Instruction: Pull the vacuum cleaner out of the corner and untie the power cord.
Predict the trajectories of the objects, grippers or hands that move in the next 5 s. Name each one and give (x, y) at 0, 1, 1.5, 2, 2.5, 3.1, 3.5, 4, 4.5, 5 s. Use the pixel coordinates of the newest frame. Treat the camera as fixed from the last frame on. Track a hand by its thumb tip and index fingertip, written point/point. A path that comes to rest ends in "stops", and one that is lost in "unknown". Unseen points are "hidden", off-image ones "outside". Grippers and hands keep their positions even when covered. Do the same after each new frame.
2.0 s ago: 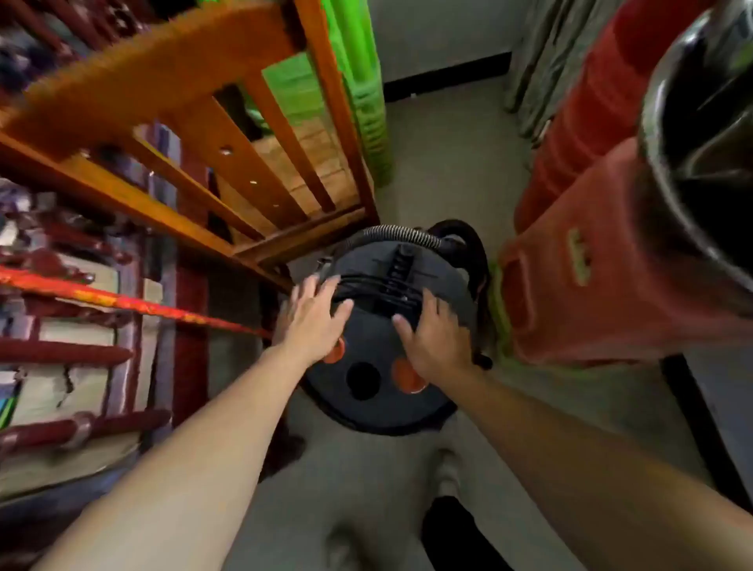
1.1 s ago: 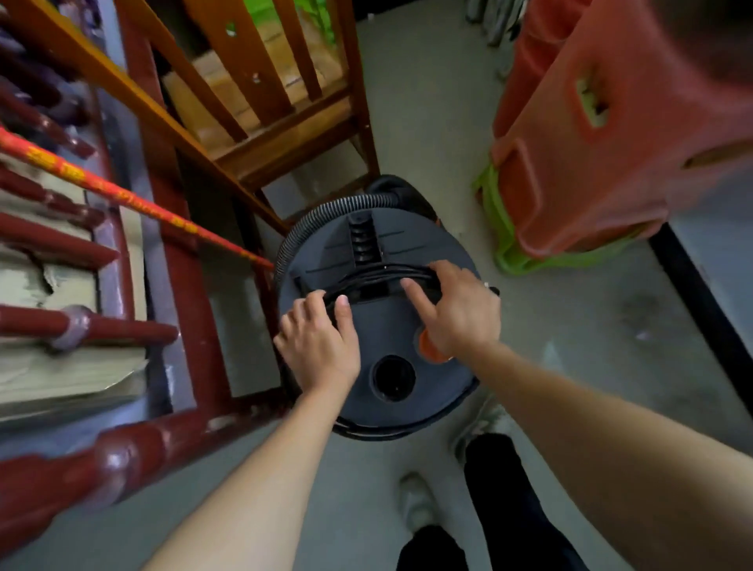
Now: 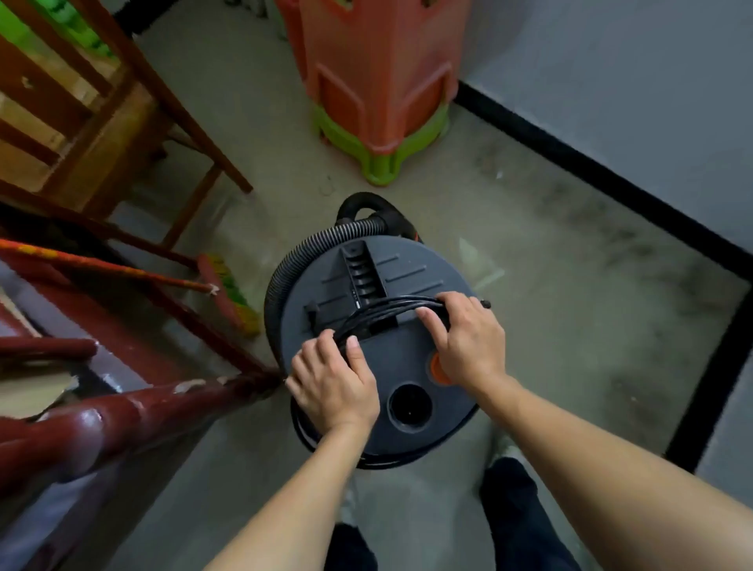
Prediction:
gray canister vacuum cleaner: (379, 347) (373, 517) outside outside stops
black power cord with plug: (382, 308) outside outside outside outside outside hidden hidden outside hidden
ribbed vacuum hose with nozzle: (324, 239) (412, 337) (385, 366) (448, 404) stops
left hand: (351, 337)/(334, 339) outside/(341, 539) outside outside outside unknown
right hand: (423, 305)/(440, 306) outside outside outside outside outside unknown

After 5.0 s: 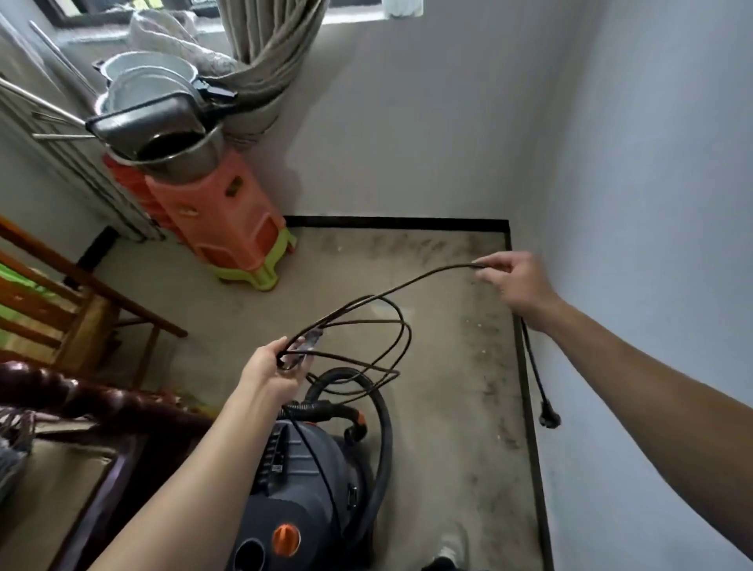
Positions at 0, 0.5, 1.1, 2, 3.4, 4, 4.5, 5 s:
black power cord with plug: (359, 330) (387, 309) (349, 195) (429, 115) (468, 185) (481, 215) (479, 212) (472, 211)
left hand: (293, 338)/(300, 343) (276, 310)/(281, 305) (308, 246)/(307, 243) (433, 106)/(417, 109) (459, 184)/(458, 187) (474, 215)/(476, 218) (470, 217)/(472, 220) (459, 211)/(460, 214)
right hand: (475, 276)/(469, 265) (479, 200)/(475, 196) (397, 143)/(386, 137) (508, 134)/(506, 136) (520, 232)/(518, 233) (529, 258)/(527, 260) (533, 255)/(530, 253) (535, 252)/(532, 258)

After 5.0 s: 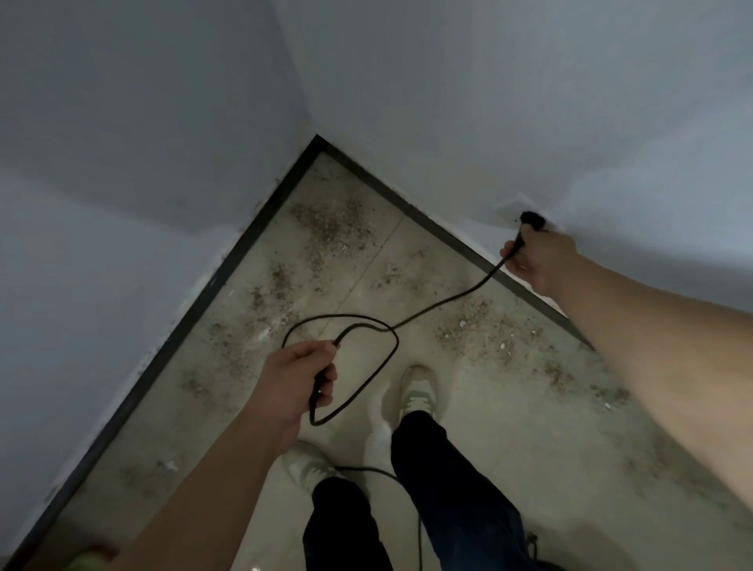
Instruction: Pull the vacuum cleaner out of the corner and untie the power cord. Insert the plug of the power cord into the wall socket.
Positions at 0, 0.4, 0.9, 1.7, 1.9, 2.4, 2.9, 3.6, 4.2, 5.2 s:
black power cord with plug: (365, 326) (349, 399) (268, 414) outside outside (463, 566) outside (452, 485) stops
left hand: (334, 350)/(342, 349) (295, 499)/(298, 472) outside outside outside outside outside outside outside outside
right hand: (518, 226)/(513, 232) (339, 418)/(340, 398) (431, 268)/(443, 315) outside outside outside outside outside outside unknown

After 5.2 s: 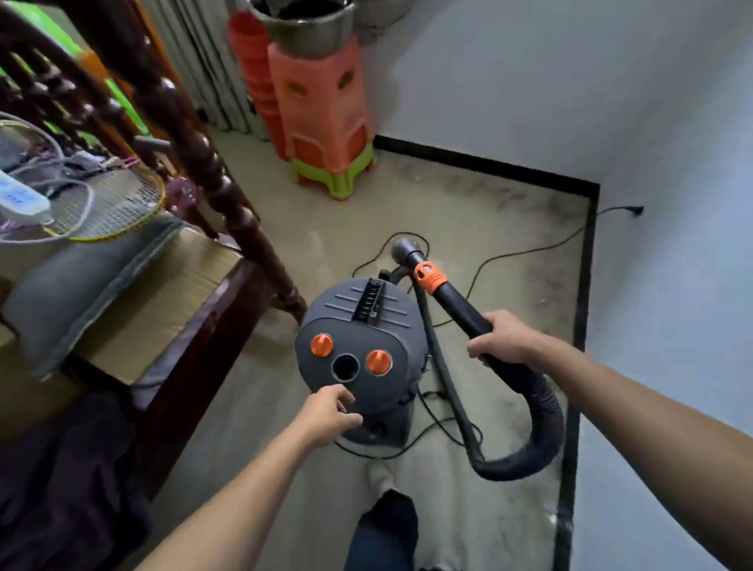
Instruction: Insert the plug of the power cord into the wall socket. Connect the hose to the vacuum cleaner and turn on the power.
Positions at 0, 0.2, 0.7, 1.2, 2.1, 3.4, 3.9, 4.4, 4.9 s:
gray canister vacuum cleaner: (365, 347) (365, 347) (365, 347) (353, 334) (332, 329) (328, 319) (328, 319) (328, 319) hidden
ribbed vacuum hose with nozzle: (535, 406) (589, 454) (454, 424) (407, 407) (394, 393) (484, 334) (532, 215) (518, 112) (483, 90)
left hand: (360, 419)/(353, 404) (369, 427)/(362, 417) (337, 346)/(319, 331) (314, 333)/(304, 314) (297, 330)/(289, 324) (414, 349)/(411, 320) (512, 247)/(503, 232) (484, 96)/(480, 89) (443, 77)/(445, 65)
right hand: (472, 355)/(476, 346) (520, 406)/(523, 394) (407, 354)/(421, 348) (371, 333)/(390, 339) (350, 325)/(372, 327) (477, 237)/(488, 245) (634, 83)/(647, 95) (632, 24)/(634, 33) (541, 8)/(546, 8)

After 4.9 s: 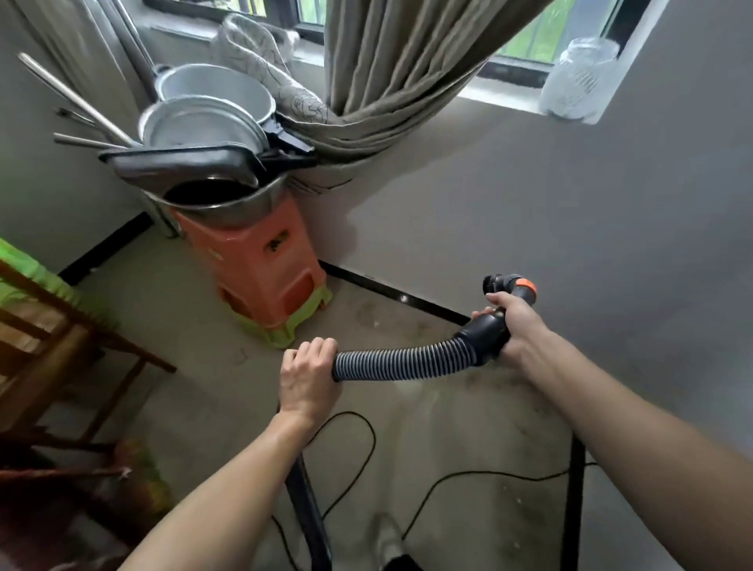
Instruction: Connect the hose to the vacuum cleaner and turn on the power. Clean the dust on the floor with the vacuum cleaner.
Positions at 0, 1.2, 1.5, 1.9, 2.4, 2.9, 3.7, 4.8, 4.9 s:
ribbed vacuum hose with nozzle: (406, 363) (380, 288) (366, 348) (361, 367) (355, 346) (377, 343) (354, 347) (357, 353) (355, 355)
left hand: (328, 380)/(330, 367) (312, 265)/(295, 273) (309, 337)/(304, 337) (317, 344)/(306, 348) (319, 335)/(320, 337) (338, 332)/(339, 333) (314, 344)/(313, 346) (308, 345)/(307, 348) (307, 346)/(308, 350)
right hand: (481, 298)/(487, 308) (377, 228)/(382, 226) (381, 295)/(386, 294) (370, 315)/(374, 314) (351, 301)/(355, 298) (374, 302)/(379, 301) (348, 294)/(352, 292) (360, 304)/(366, 303) (358, 308)/(364, 306)

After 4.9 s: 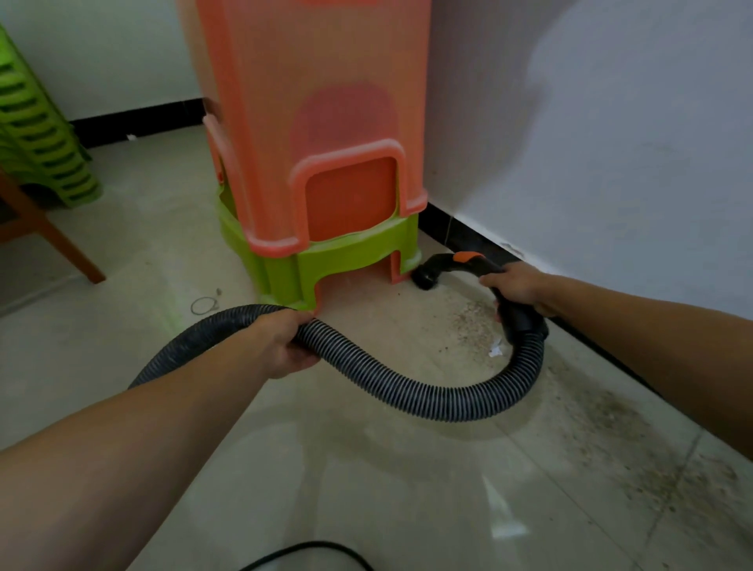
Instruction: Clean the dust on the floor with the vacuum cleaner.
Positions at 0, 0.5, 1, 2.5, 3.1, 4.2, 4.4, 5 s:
ribbed vacuum hose with nozzle: (429, 400) (436, 442) (466, 423) (495, 439) (506, 450) (548, 454) (552, 439) (537, 450)
left hand: (317, 318)/(317, 330) (312, 344)/(307, 353) (332, 338)/(325, 344) (360, 348)/(352, 354) (370, 350)/(367, 355) (390, 349)/(383, 353) (395, 344)/(391, 351) (404, 349)/(396, 355)
right hand: (480, 282)/(494, 288) (458, 307)/(468, 306) (530, 284)/(544, 291) (561, 314)/(567, 313) (557, 312)/(562, 306) (594, 322)/(600, 322) (613, 314)/(626, 309) (559, 299)/(571, 283)

